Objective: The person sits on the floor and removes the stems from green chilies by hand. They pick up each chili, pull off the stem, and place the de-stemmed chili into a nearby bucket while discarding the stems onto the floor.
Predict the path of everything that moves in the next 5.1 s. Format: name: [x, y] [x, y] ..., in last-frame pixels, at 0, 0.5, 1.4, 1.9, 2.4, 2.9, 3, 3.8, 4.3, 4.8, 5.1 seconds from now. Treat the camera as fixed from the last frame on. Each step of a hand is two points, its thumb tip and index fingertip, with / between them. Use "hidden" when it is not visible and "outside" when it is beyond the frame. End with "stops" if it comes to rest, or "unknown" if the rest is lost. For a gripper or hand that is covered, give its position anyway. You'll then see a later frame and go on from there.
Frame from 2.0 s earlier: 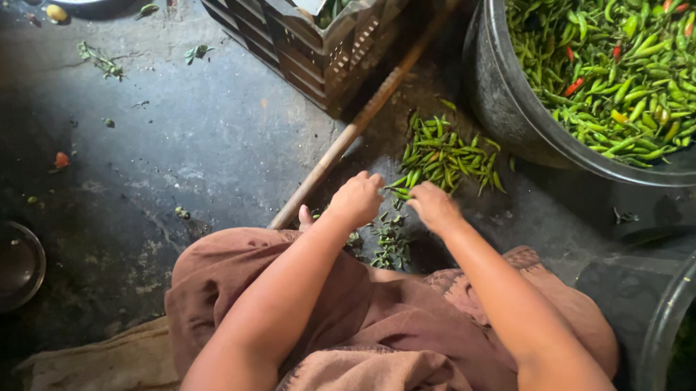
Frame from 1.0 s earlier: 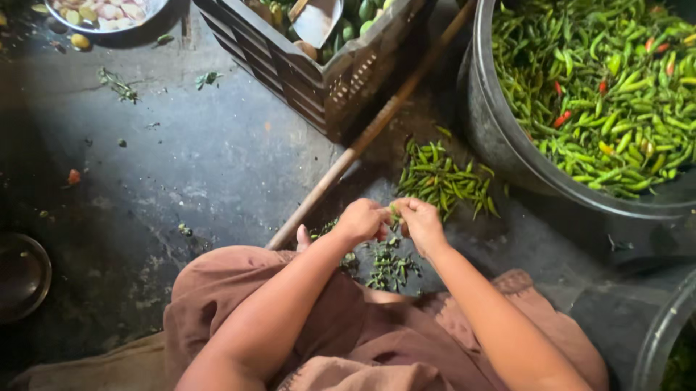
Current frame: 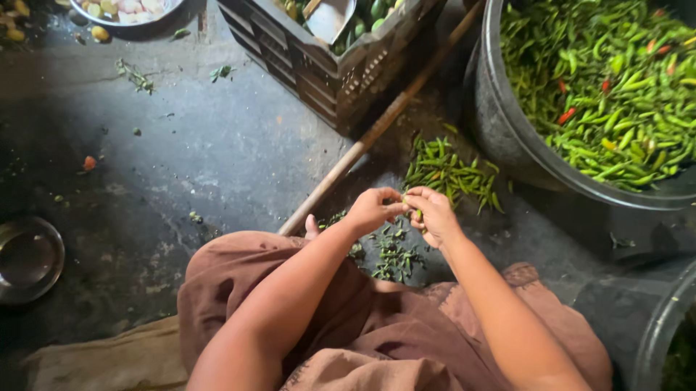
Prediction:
handful of green chilies: [418, 213] [400, 211] hidden hidden hidden [415, 210] [426, 207] [401, 210] [420, 211] [409, 211] [408, 211]
left hand: [407, 206]/[403, 203] [398, 219]/[391, 218] [383, 222]/[380, 221] [381, 180]/[387, 193] [385, 183]/[386, 196] [389, 186]/[387, 197] stops
right hand: [408, 197]/[408, 196] [407, 205]/[409, 204] [392, 221]/[393, 221] [388, 215]/[389, 212] [426, 187]/[422, 184] [409, 193]/[413, 196] [420, 186]/[422, 190] [397, 224]/[400, 218] [417, 194]/[417, 194] [404, 197]/[403, 199] [403, 197]/[405, 198]

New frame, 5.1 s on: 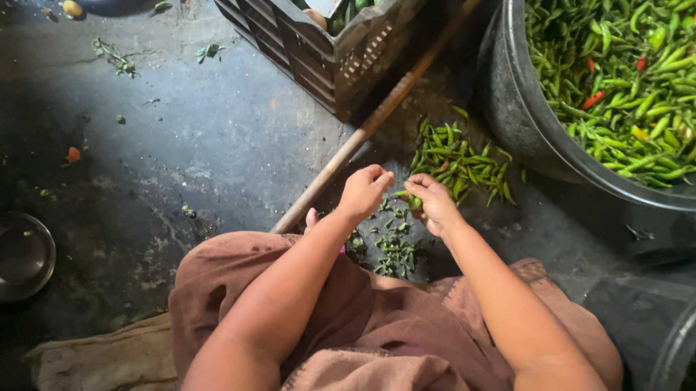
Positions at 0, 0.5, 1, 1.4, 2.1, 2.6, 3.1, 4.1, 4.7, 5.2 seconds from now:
handful of green chilies: [413, 199] [432, 189] [453, 179] hidden hidden hidden [420, 188] hidden [422, 200] [415, 190]
left hand: [391, 176]/[389, 186] [389, 176]/[387, 182] [391, 177]/[389, 180] [390, 180]/[387, 181] [401, 196]/[396, 196] [393, 176]/[391, 189] [409, 193]/[403, 200] [398, 207]/[398, 209] [395, 175]/[398, 187] [406, 192]/[404, 182]
right hand: [408, 185]/[410, 186] [397, 196]/[398, 186] [453, 161]/[455, 158] [422, 199]/[420, 190] [406, 189]/[409, 188] [401, 207]/[401, 205] [410, 184]/[414, 182] [415, 206]/[415, 206] [423, 209]/[428, 201] [410, 200]/[408, 195]

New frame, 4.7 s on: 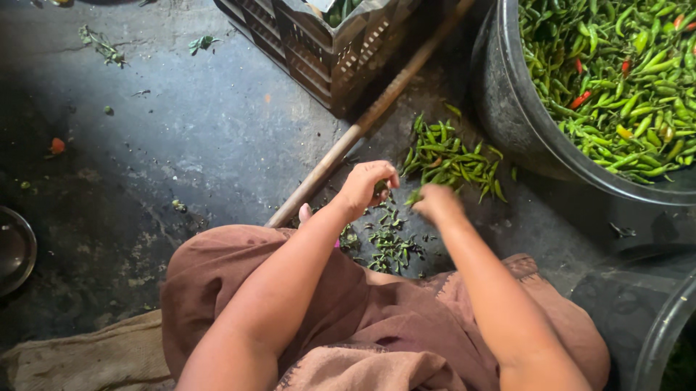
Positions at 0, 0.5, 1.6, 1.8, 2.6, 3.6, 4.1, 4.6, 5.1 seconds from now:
handful of green chilies: [414, 198] [408, 187] hidden hidden [399, 201] hidden hidden [414, 198] [415, 200]
left hand: [389, 171]/[392, 183] [399, 189]/[398, 179] [387, 194]/[379, 194] [378, 203]/[369, 201] [384, 161]/[386, 180] [388, 167]/[397, 168] [388, 172]/[387, 180] [400, 196]/[393, 192] [398, 195]/[389, 196]
right hand: [415, 207]/[421, 198] [403, 197]/[401, 192] [375, 231]/[380, 229] [381, 206]/[387, 208] [389, 200]/[388, 201] [433, 187]/[450, 191] [424, 188]/[431, 189] [406, 182]/[406, 185] [430, 196]/[444, 195]

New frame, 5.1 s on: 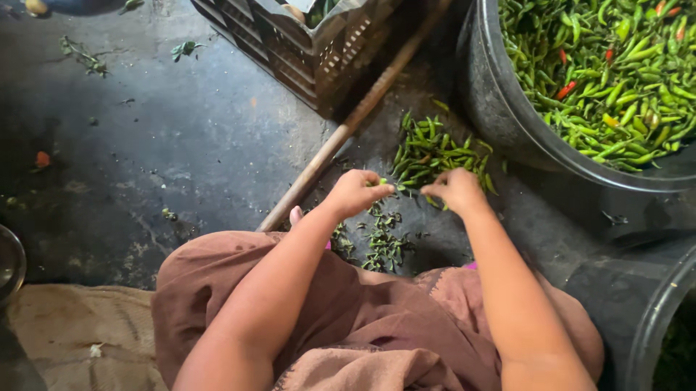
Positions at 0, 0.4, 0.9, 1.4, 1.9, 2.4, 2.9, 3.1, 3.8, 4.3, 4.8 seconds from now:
handful of green chilies: [407, 197] [408, 199] [396, 203] [399, 207] [387, 214] outside hidden hidden hidden hidden hidden
left hand: [390, 192]/[381, 193] [390, 190]/[382, 188] [382, 200]/[377, 196] [374, 192]/[371, 187] [398, 224]/[405, 207] outside [384, 222]/[383, 197] [358, 189]/[351, 175] [382, 185]/[373, 170] [390, 178]/[388, 174] [396, 180]/[391, 192]
right hand: [423, 192]/[436, 190] [396, 185]/[395, 185] [386, 186]/[386, 187] [387, 191]/[387, 194] [402, 179]/[380, 188] outside unknown

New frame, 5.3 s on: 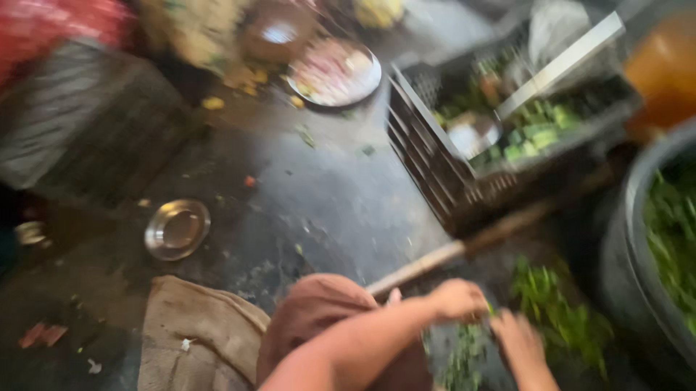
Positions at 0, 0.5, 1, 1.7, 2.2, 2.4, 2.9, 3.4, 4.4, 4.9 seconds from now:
small bunch of green chilies: hidden hidden hidden hidden hidden hidden hidden [456, 313] [466, 313] [472, 314]
green chili: [490, 311] [498, 335] hidden hidden hidden hidden hidden hidden hidden hidden
left hand: [488, 315]/[493, 313] [488, 331]/[487, 319] [462, 310]/[461, 306] [468, 329]/[465, 330] [484, 318]/[484, 317] [484, 320]/[474, 326] [483, 324]/[479, 332] [473, 299]/[469, 302] [491, 340]/[484, 329] [485, 314]/[488, 321]
right hand: [500, 328]/[492, 319] [505, 325]/[505, 320] [480, 333]/[488, 333] [480, 323]/[478, 325] [502, 313]/[500, 313] [493, 318]/[494, 313] [488, 344]/[487, 338] [507, 343]/[496, 326] [503, 319]/[501, 321] [501, 335]/[513, 340]

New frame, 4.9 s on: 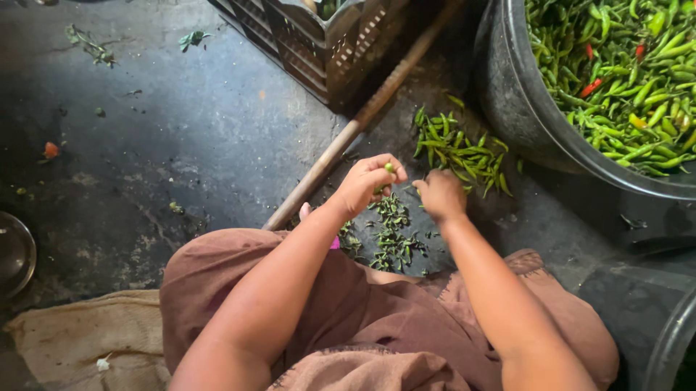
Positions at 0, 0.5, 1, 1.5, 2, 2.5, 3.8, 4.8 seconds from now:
green chili: hidden hidden hidden [426, 203] [426, 203] [397, 176] hidden hidden
left hand: [394, 176]/[398, 181] [404, 192]/[396, 187] [386, 171]/[393, 175] [406, 191]/[404, 182] [389, 168]/[389, 177] [394, 174]/[387, 167] [387, 187]/[389, 176] [388, 170]/[394, 171]
right hand: [416, 183]/[427, 182] [410, 174]/[408, 176] [433, 207]/[426, 196] [417, 174]/[416, 174] [433, 203]/[432, 195] [406, 184]/[400, 178] [404, 186]/[404, 182] [441, 179]/[440, 170]

